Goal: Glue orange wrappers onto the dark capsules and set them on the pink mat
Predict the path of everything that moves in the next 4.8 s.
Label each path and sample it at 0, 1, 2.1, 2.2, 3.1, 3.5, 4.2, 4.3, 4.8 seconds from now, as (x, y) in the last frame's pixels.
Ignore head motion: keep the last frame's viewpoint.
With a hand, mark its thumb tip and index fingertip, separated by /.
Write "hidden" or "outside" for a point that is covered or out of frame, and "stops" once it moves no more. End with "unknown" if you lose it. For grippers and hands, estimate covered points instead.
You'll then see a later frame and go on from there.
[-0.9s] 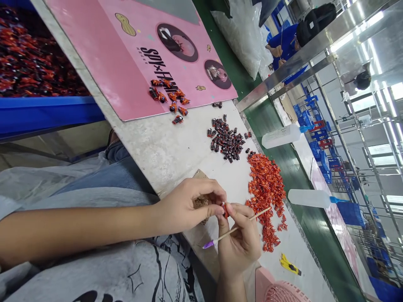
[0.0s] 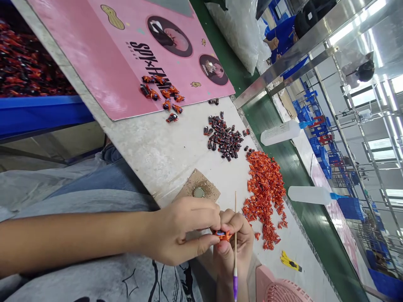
wooden glue stick with purple end: (236, 245) (236, 235) (234, 221) (242, 235) (227, 210) (233, 206) (232, 218) (232, 218) (229, 214)
dark capsule with orange wrapper: (222, 234) (222, 222) hidden hidden (137, 85) stops
dark capsule: hidden hidden hidden hidden (200, 187) (200, 193) (202, 197) stops
left hand: (217, 233)/(214, 246) (216, 218)/(222, 223) (139, 86)/(136, 91) (149, 91)/(147, 93) (207, 184)/(206, 181) (204, 192)/(202, 184) (205, 198)/(206, 191) (204, 198)/(206, 191) (203, 194)/(204, 189)
right hand: (219, 247)/(220, 236) (212, 233)/(220, 215) (222, 208)/(237, 184) (236, 209)/(240, 184) (221, 195)/(212, 208) (233, 194)/(218, 204) (224, 205)/(213, 214) (222, 205)/(213, 214) (218, 198)/(215, 214)

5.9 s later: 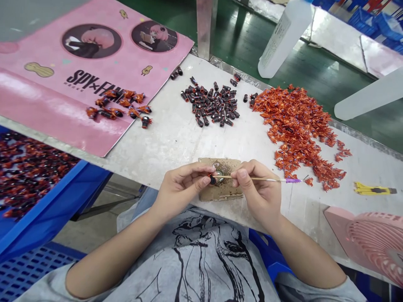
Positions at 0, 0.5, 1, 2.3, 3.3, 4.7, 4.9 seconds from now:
wooden glue stick with purple end: (258, 179) (258, 179) (288, 168) (307, 161) (290, 194) (284, 192) (286, 194)
dark capsule: (213, 180) (212, 179) (211, 179) (232, 174) (238, 151) (250, 168) (254, 169)
orange wrapper: hidden hidden hidden (276, 150) (261, 167) (259, 167) (262, 168)
left hand: (215, 179)/(213, 171) (214, 177)/(213, 170) (212, 175)/(211, 170) (241, 173)/(236, 168) (243, 141)/(240, 138) (251, 165)/(273, 163) (259, 167)/(278, 162)
right hand: (238, 168)/(235, 183) (238, 168)/(237, 185) (274, 153)/(262, 165) (280, 143)/(274, 146) (258, 174)/(258, 156) (248, 183)/(258, 158) (252, 176)/(258, 156)

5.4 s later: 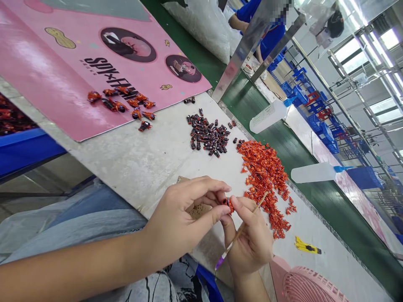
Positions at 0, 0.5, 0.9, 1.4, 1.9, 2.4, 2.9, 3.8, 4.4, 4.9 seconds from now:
wooden glue stick with purple end: (242, 229) (242, 231) (244, 231) (244, 228) (248, 225) (254, 240) (260, 243) (230, 199) (220, 200) (227, 196)
dark capsule: (226, 204) (225, 213) (226, 210) (229, 212) (226, 207) (232, 221) (223, 217) (148, 115) stops
orange wrapper: (230, 206) (229, 215) (230, 213) (233, 215) (232, 208) (237, 224) (221, 211) (154, 122) stops
dark capsule: hidden hidden hidden hidden hidden hidden hidden hidden (172, 177) (179, 180)
left hand: (226, 203)/(234, 196) (222, 205)/(233, 213) (224, 203)/(232, 212) (221, 202)/(235, 212) (225, 205)/(226, 215) (225, 225)/(231, 237) (226, 202)/(217, 219) (192, 148)/(199, 152) (181, 176)/(173, 172) (191, 190)/(197, 174)
right hand: (222, 209)/(227, 198) (229, 213)/(224, 207) (224, 213)/(225, 202) (232, 210)/(225, 210) (221, 217)/(233, 196) (231, 230)/(236, 237) (251, 224)/(230, 223) (230, 183)/(211, 195) (220, 182)/(202, 200) (221, 195)/(220, 193)

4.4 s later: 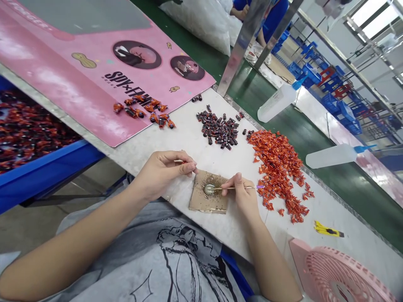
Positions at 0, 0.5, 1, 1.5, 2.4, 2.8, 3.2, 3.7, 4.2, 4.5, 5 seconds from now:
wooden glue stick with purple end: (238, 188) (244, 183) (267, 192) (266, 199) (266, 195) (266, 194) (266, 192) (261, 174) (260, 169) (264, 173) (253, 215)
dark capsule: (194, 169) (201, 172) (219, 188) (222, 189) (224, 195) (223, 195) (224, 196) (220, 196) (218, 203) (220, 205) (223, 194)
left hand: (202, 168)/(194, 165) (212, 179)/(215, 165) (227, 186)/(224, 179) (229, 187)/(227, 181) (230, 196)/(231, 185) (230, 197)/(231, 186) (231, 199)/(231, 187) (223, 192)/(223, 189) (219, 200)/(218, 196) (228, 202)/(220, 196) (232, 190)/(228, 184)
right hand: (236, 171)/(221, 190) (239, 182)/(237, 182) (251, 187)/(244, 188) (242, 194)/(235, 194) (248, 190)/(239, 193) (249, 189)/(240, 192) (253, 186)/(243, 191) (256, 169)/(256, 166) (258, 167)/(250, 164) (257, 167)/(251, 165) (234, 196)/(234, 194)

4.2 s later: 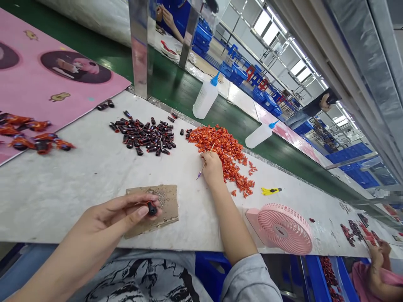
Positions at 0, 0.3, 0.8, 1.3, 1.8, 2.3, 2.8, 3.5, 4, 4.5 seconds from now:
wooden glue stick with purple end: (207, 159) (207, 161) (184, 204) (183, 205) (181, 206) (172, 212) (180, 204) (178, 213) (178, 207) (189, 180)
dark capsule: (152, 209) (147, 212) (102, 204) (94, 198) (75, 211) (98, 212) (135, 199) (141, 205) (144, 200) hidden
orange wrapper: hidden hidden (140, 197) (119, 196) (80, 209) (101, 212) (140, 200) (146, 205) (149, 200) hidden
left hand: (149, 205)/(153, 202) (152, 204)/(153, 200) (140, 190)/(149, 186) (152, 196)/(154, 186) (150, 202)/(158, 192) (147, 199)/(159, 211) (156, 196)/(154, 195) (155, 200)/(161, 208) (146, 195)/(157, 198) (92, 130)/(97, 121)
right hand: (204, 158)/(196, 157) (200, 158)/(193, 159) (165, 195)/(158, 193) (166, 202)/(169, 188) (169, 207)/(169, 198) (157, 205)/(143, 208) (158, 203)/(150, 200) (140, 219)/(158, 204) (146, 208)/(156, 196) (181, 167)/(169, 173)

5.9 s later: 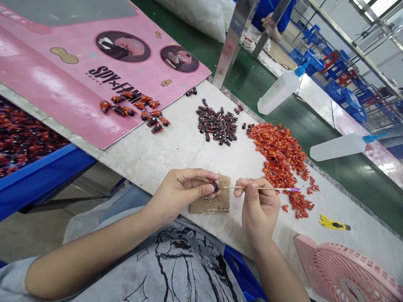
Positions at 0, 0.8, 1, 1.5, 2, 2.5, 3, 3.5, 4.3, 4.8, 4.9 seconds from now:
wooden glue stick with purple end: (259, 188) (265, 206) (269, 204) (244, 192) (233, 189) (258, 190) (263, 191) (283, 170) (274, 174) (266, 177) (269, 171)
dark capsule: (215, 186) (216, 189) (217, 189) (203, 179) (204, 179) (211, 187) (214, 190) (210, 189) (208, 186) stops
left hand: (222, 188)/(218, 179) (224, 191)/(220, 181) (224, 191)/(220, 180) (210, 181)/(208, 169) (208, 181)/(209, 169) (215, 189)/(221, 179) (218, 192)/(222, 184) (217, 192)/(216, 183) (216, 189)/(213, 180) stops
right hand: (250, 181)/(241, 187) (242, 197)/(229, 200) (248, 196)/(235, 198) (223, 188)/(217, 194) (217, 186)/(214, 193) (242, 184)/(233, 189) (250, 185)/(239, 189) (271, 162)/(271, 163) (270, 167)/(271, 165) (265, 173)/(267, 177) (266, 170)/(269, 174)

